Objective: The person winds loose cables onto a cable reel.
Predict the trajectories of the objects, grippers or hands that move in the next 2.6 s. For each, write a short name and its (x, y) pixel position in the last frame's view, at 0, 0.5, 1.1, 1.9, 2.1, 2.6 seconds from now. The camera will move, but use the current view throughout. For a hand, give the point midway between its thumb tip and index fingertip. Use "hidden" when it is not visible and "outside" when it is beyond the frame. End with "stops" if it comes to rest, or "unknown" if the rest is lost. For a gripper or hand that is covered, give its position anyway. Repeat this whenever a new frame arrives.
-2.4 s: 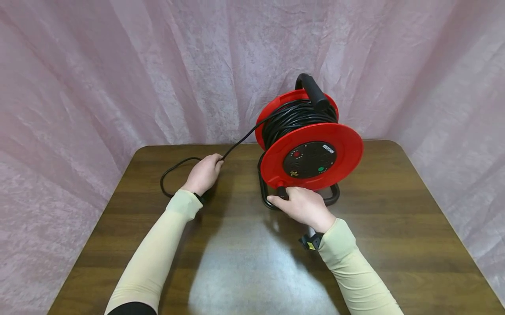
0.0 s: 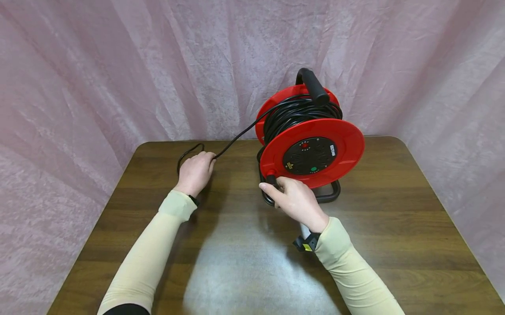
right hand: (267, 190) (266, 189) (263, 186) (261, 172) (261, 172) unknown

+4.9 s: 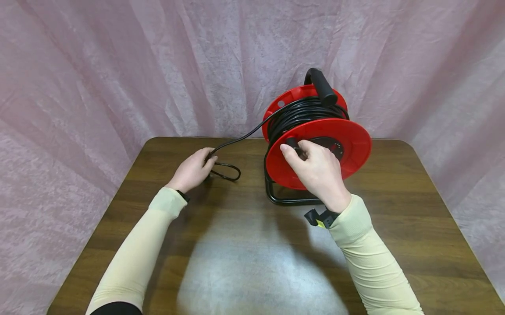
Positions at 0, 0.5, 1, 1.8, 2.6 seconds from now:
black cable with plug: (218, 148) (214, 154) (211, 153) (204, 145) hidden
left hand: (217, 156) (212, 166) (208, 164) (205, 154) unknown

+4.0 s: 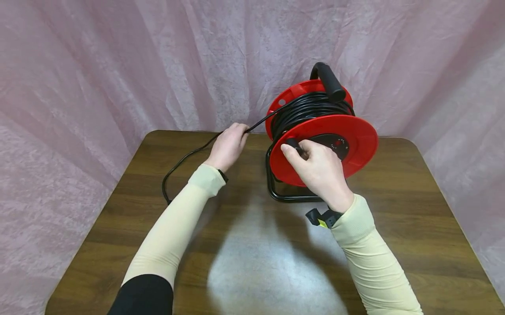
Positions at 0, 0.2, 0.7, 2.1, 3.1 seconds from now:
black cable with plug: (216, 136) (242, 134) (236, 135) (221, 137) hidden
left hand: (246, 134) (241, 137) (233, 138) (214, 146) unknown
right hand: (292, 154) (295, 151) (302, 145) (331, 137) unknown

